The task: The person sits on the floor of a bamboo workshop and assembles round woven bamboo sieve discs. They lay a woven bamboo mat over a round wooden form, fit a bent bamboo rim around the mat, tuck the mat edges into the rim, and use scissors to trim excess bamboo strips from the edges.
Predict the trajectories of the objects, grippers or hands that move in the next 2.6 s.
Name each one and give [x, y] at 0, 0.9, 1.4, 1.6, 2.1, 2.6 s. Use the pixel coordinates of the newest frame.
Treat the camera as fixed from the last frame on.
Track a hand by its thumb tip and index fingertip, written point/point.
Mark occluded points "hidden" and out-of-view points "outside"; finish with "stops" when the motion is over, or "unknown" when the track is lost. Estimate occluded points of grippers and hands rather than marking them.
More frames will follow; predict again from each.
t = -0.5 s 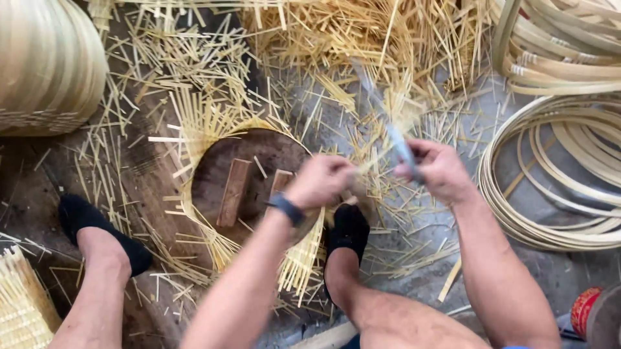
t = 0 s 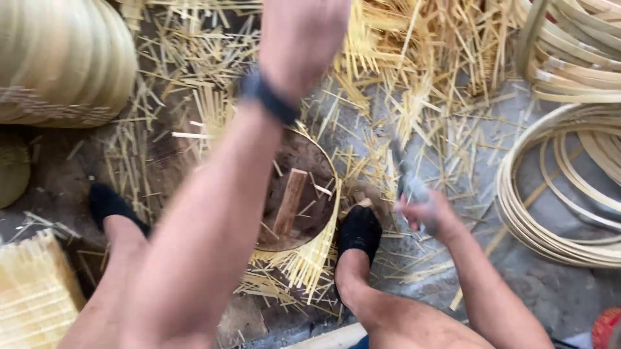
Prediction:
grey metal scissors: [408, 186] [329, 141] [336, 138] [341, 141] [339, 147] [331, 136]
round wooden form with bamboo mat: [281, 189] [266, 199] [258, 199] [258, 199] [263, 198] [268, 202]
left hand: outside/[328, 17] [293, 226]/[257, 159] [275, 233]/[270, 160] [288, 166]/[226, 182] [308, 174]/[285, 161] [318, 192]/[304, 180]
right hand: [396, 208]/[402, 203] [343, 154]/[360, 135] [363, 141]/[366, 135] [359, 149]/[365, 137] [353, 148]/[364, 135] [361, 134]/[367, 130]

